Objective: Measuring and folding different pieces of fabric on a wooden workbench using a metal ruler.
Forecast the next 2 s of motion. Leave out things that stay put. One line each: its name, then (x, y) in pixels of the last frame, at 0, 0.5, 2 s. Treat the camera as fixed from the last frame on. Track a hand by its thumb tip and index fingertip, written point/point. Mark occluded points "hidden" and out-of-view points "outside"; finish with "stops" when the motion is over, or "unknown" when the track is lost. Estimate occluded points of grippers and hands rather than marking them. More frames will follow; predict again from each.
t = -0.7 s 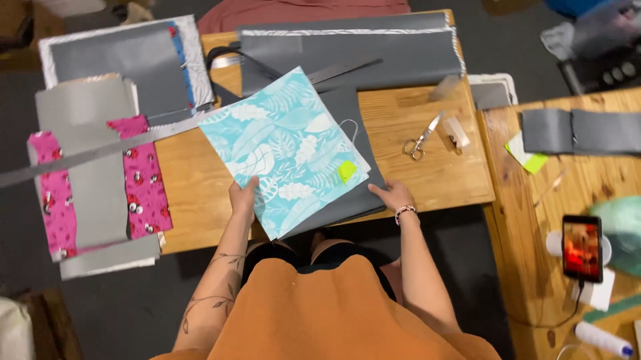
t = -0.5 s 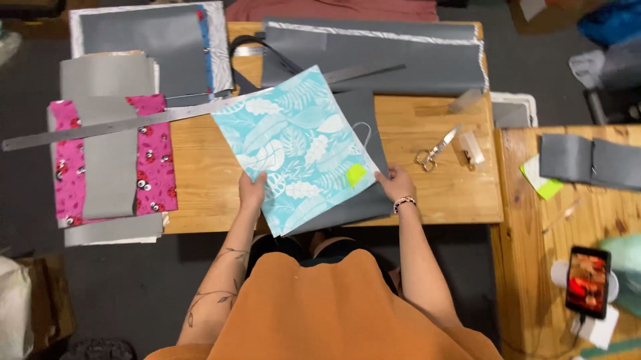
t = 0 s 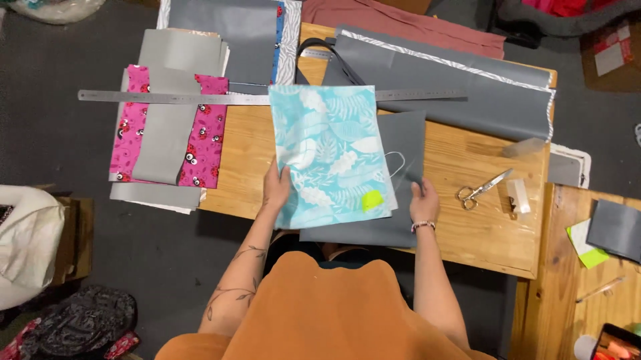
turquoise leaf-print fabric: (329, 155) (264, 125) (271, 201)
folded dark gray fabric sheet: (386, 182) (399, 204) outside
left hand: (285, 167)/(275, 151) (216, 131)/(210, 113) (346, 270)/(357, 226)
right hand: (414, 183)/(422, 180) (446, 225)/(455, 221) outside

